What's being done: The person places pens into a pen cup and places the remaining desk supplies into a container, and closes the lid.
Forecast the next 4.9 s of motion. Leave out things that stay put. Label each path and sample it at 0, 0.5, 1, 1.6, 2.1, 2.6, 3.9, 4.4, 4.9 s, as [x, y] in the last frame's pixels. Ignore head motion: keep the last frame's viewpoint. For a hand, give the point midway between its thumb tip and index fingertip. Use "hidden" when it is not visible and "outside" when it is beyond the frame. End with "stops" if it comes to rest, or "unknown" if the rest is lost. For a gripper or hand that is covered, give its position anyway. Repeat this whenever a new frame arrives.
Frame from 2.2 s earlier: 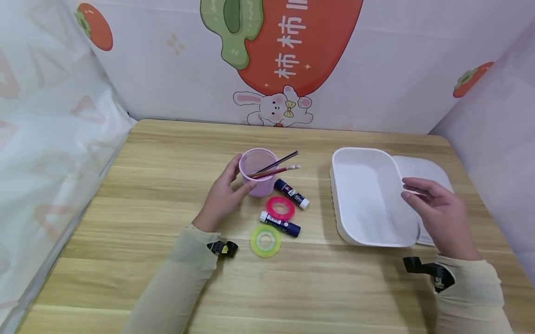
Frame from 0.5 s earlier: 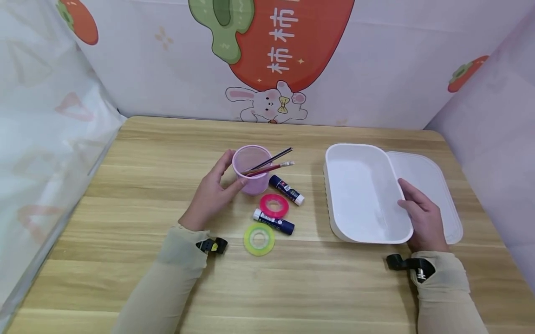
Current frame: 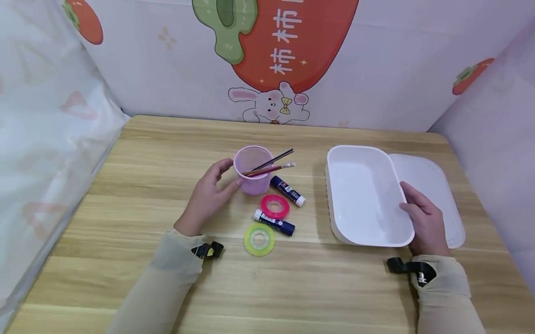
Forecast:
left hand: [236, 170] [245, 191] [272, 197] [284, 191] [288, 190] [287, 191] [290, 200] [283, 211] [284, 210]

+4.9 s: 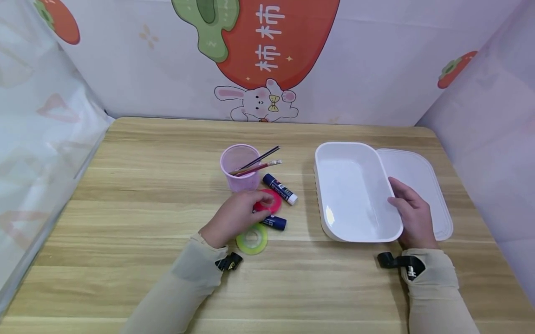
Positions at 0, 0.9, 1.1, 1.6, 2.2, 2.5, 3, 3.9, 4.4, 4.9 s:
navy glue stick with white end: [268, 221] [268, 221] [268, 221] [268, 221] [268, 221] [267, 219] [263, 220] [268, 207] [278, 200] [287, 202]
left hand: [273, 209] [267, 209] [267, 208] [268, 207] [266, 210] [267, 218] [263, 222] [266, 211] [275, 204] [283, 205]

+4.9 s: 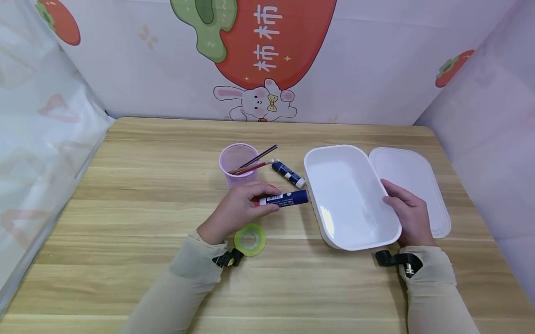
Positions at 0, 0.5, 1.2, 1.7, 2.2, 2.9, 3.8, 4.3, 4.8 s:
navy glue stick with white end: [283, 199] [286, 198] [302, 201] [315, 207] [329, 212] [337, 217] [337, 224] [340, 226] [344, 228]
left hand: [281, 203] [285, 202] [300, 205] [313, 211] [326, 216] [335, 219] [342, 226] stops

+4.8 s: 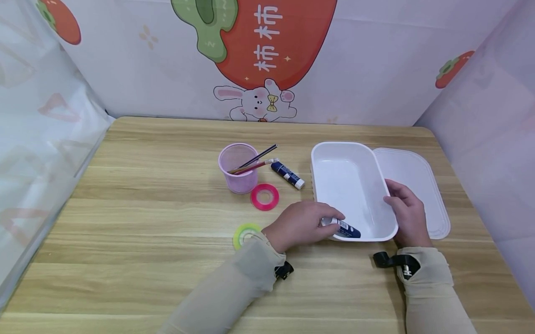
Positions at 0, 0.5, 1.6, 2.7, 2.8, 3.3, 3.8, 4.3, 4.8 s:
navy glue stick with white end: [344, 228] [349, 221] [353, 195] stops
left hand: [343, 226] [342, 227] [313, 205] [263, 221] [261, 224] [251, 232] [251, 234] [250, 234] [257, 229]

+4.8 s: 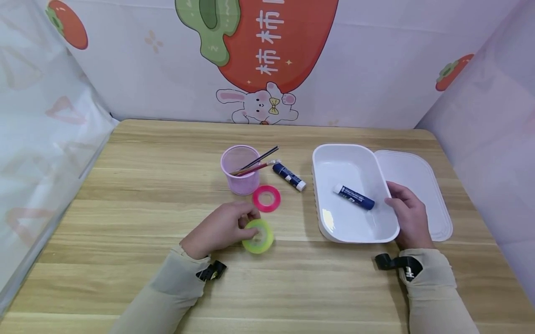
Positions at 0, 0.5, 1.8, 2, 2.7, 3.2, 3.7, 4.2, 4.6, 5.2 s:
yellow-green tape roll: [257, 236] [267, 227] [307, 219] [313, 221] [328, 217] [333, 214] [334, 214] [328, 216] stops
left hand: [259, 230] [270, 220] [311, 209] [317, 211] [325, 205] [328, 204] [330, 206] [328, 207] [316, 200] [290, 188]

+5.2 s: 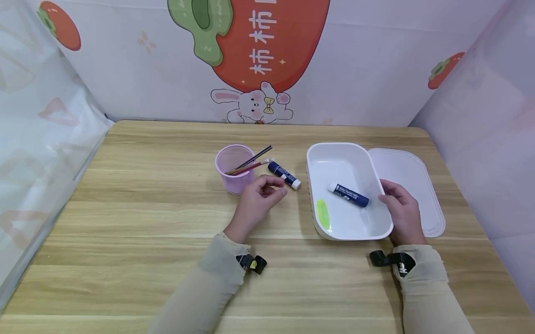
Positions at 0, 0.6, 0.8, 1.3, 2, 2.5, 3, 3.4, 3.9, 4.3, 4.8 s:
navy glue stick with white end: [284, 174] [284, 174] [284, 175] [284, 175] [288, 176] [289, 175] [289, 175] [290, 176] [291, 181] [291, 186] [291, 189]
left hand: [285, 187] [284, 171] [280, 166] [278, 160] [282, 163] [283, 166] [280, 169] [280, 169] [283, 174] [281, 179] [279, 182]

